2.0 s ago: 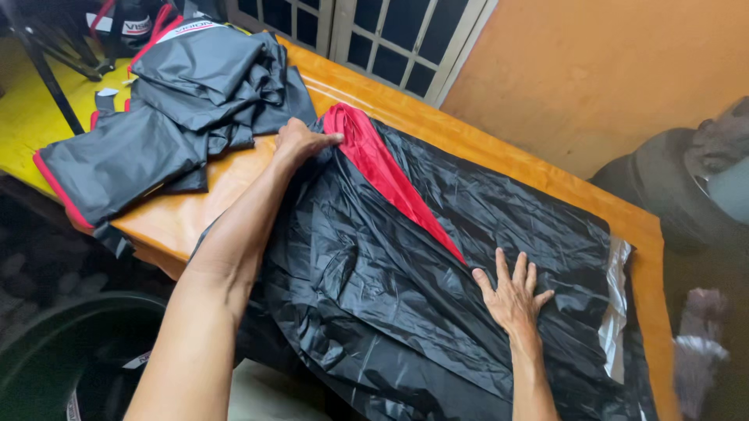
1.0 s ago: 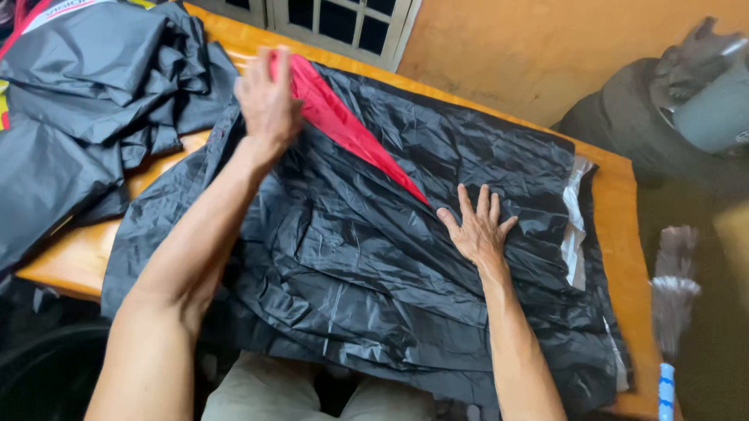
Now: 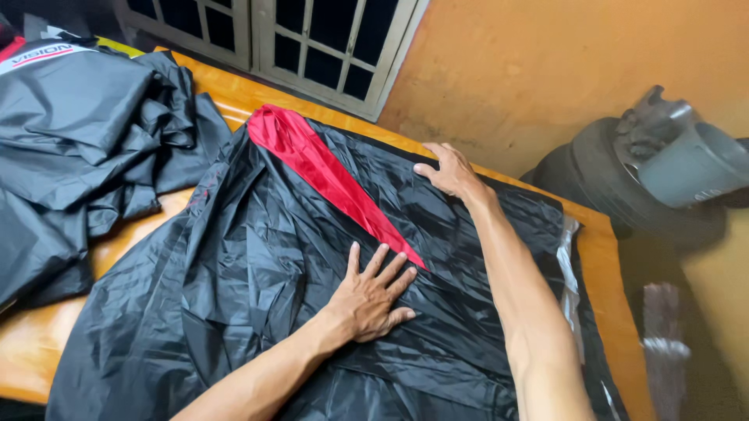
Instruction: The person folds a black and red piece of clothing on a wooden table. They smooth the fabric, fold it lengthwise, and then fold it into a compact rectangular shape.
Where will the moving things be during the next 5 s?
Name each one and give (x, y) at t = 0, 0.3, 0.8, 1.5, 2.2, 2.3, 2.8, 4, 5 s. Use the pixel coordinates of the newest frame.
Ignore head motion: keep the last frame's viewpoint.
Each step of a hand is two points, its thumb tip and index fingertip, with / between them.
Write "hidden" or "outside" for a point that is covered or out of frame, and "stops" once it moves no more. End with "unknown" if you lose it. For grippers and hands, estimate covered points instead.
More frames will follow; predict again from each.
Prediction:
black and red garment: (345, 287) (338, 278) (343, 279) (353, 313) (365, 352) (360, 349) (360, 354) (405, 286) (388, 289)
left hand: (413, 315)/(413, 273) (414, 311)/(415, 268) (411, 313)/(409, 272) (417, 321)/(388, 299) outside/(386, 371) outside/(382, 378) (387, 399)/(385, 358) (427, 369)/(433, 348) (196, 298)/(138, 270)
right hand: (417, 167)/(423, 145) (418, 179)/(420, 172) (423, 188)/(431, 178) (441, 289)/(433, 290) (409, 376)/(411, 384) (400, 416)/(402, 418) outside (431, 362)/(421, 329) (412, 367)/(407, 341)

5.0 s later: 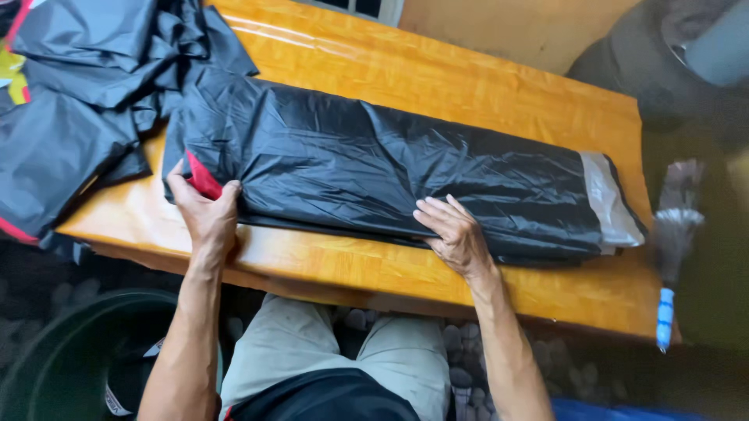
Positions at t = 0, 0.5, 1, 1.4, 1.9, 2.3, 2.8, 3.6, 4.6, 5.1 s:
black and red garment: (392, 170) (390, 173) (394, 176) (403, 171) (385, 175) (382, 165) (375, 170) (385, 166) (408, 171) (416, 170)
left hand: (234, 184)/(185, 160) (237, 183)/(188, 145) (354, 161)/(324, 113) (421, 220)/(420, 170) (421, 223)/(421, 171) stops
right hand: (419, 237)/(412, 214) (399, 202)/(414, 156) (395, 204)/(415, 166) (458, 204)/(481, 171) (529, 168)/(565, 158) (411, 151)/(424, 121) (531, 148)/(558, 136) (465, 135)/(484, 116) (475, 208)/(489, 173) (635, 249)/(628, 250)

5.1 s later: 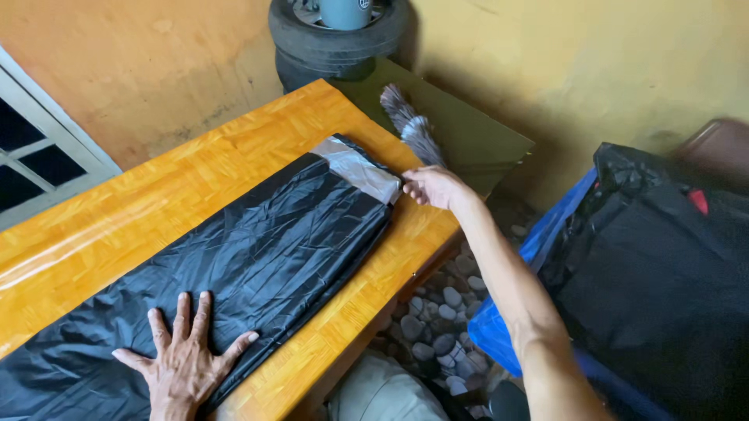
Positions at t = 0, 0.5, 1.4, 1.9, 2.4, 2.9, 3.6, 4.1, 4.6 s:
black and red garment: (205, 292) (203, 290) (201, 295) (204, 287) (178, 318) (173, 349) (210, 315) (205, 312) (202, 316)
left hand: (252, 332)/(206, 292) (252, 333)/(206, 292) (252, 335)/(207, 293) (257, 338)/(207, 295) (259, 336)/(207, 292) (255, 347)/(198, 304) (70, 349)/outside outside (235, 302)/(183, 289)
right hand: (405, 175)/(403, 178) (409, 174)/(408, 173) (394, 163)/(403, 167) (238, 335)/(204, 292) (344, 199)/(345, 176) (173, 311)/(158, 273) (190, 301)/(188, 265) (192, 301)/(188, 261) (207, 302)/(189, 261)

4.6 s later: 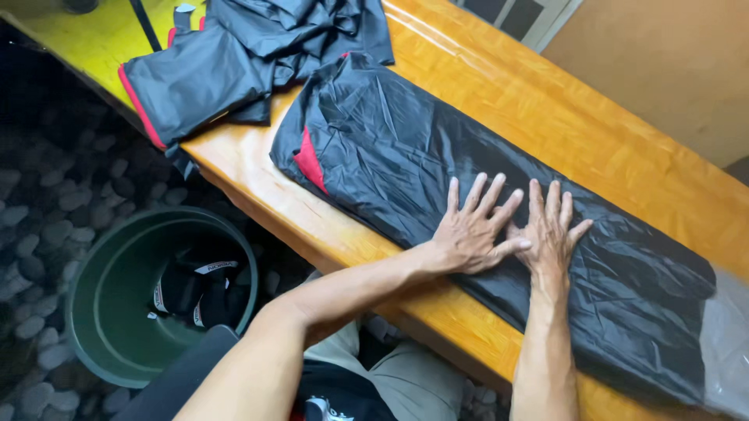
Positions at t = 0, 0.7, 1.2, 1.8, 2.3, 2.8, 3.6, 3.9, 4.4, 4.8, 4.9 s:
black and red garment: (491, 216) (495, 214) (479, 215) (474, 206) (500, 214) (469, 205) (484, 212) (492, 222) (499, 229) (490, 229) (487, 227)
left hand: (527, 249)/(520, 195) (406, 169)/(381, 119) (492, 257)/(502, 203) (489, 270)/(506, 205) (489, 276)/(503, 205) (483, 228)/(473, 173) (433, 175)/(391, 118) (433, 177)/(400, 118) (420, 152)/(394, 114) (464, 203)/(479, 192) (488, 239)/(486, 233)
right hand: (503, 214)/(535, 183) (500, 208)/(540, 183) (497, 211)/(542, 183) (629, 245)/(663, 240) (529, 286)/(556, 247) (628, 315)/(666, 304) (624, 320)/(669, 308) (615, 344)/(666, 336) (618, 353)/(667, 352) stops

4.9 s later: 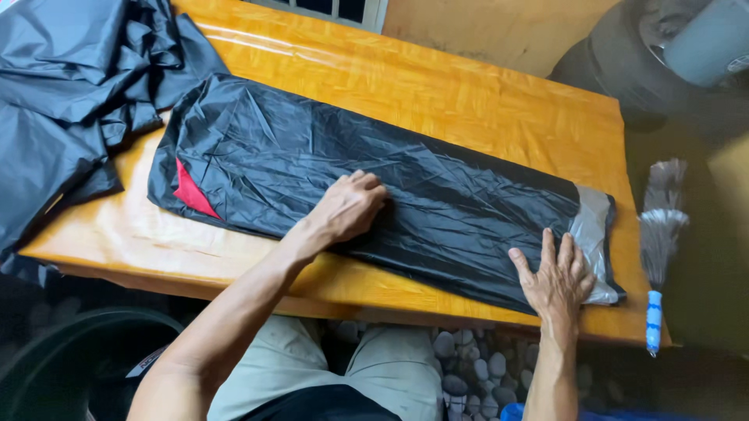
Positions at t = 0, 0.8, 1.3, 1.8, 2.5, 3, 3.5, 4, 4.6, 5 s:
black and red garment: (380, 196) (358, 185) (360, 184) (363, 185) (361, 201) (374, 219) (386, 223) (389, 222) (387, 218) (380, 216)
left hand: (384, 207)/(380, 202) (391, 214)/(384, 205) (393, 220)/(381, 209) (417, 278)/(406, 213) (418, 285)/(412, 212) (403, 275)/(391, 222) (296, 216)/(288, 190) (252, 178)/(247, 164) (351, 225)/(337, 221) (364, 212)/(332, 213)
right hand: (515, 249)/(549, 233) (481, 195)/(516, 158) (405, 151)/(414, 140) (408, 154)/(412, 140) (407, 205)/(401, 204) (396, 253)/(395, 228) (391, 252)/(372, 225) (385, 262)/(365, 240) (385, 257)/(365, 237) (387, 253)/(378, 233)

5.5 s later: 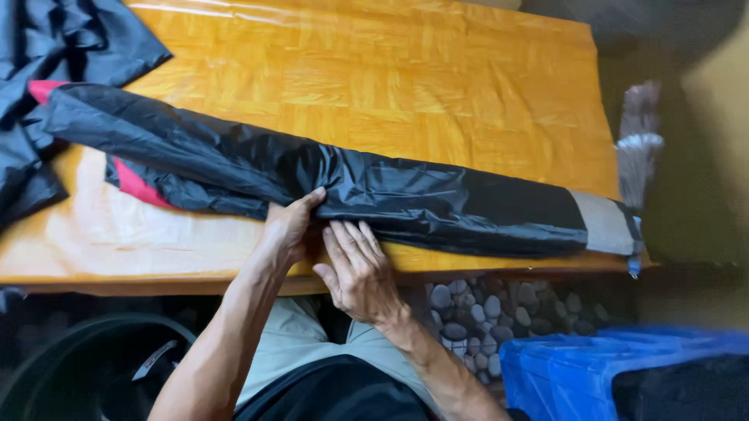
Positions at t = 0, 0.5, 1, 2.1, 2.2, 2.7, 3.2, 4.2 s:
black and red garment: (334, 187) (326, 192) (345, 190) (371, 188) (376, 192) (381, 199) (370, 195) (332, 187)
left hand: (325, 183)/(302, 187) (311, 201)/(307, 200) (320, 198)/(310, 195) (165, 142)/(119, 154) (165, 144)/(120, 148) (188, 137)/(162, 103) (334, 198)/(318, 145) (369, 226)/(379, 172)
right hand: (314, 265)/(323, 229) (396, 243)/(376, 227) (585, 250)/(602, 245) (373, 195)/(408, 157) (374, 195)/(408, 156) (378, 202)/(406, 155) (379, 196)/(411, 152) (384, 193)/(418, 151)

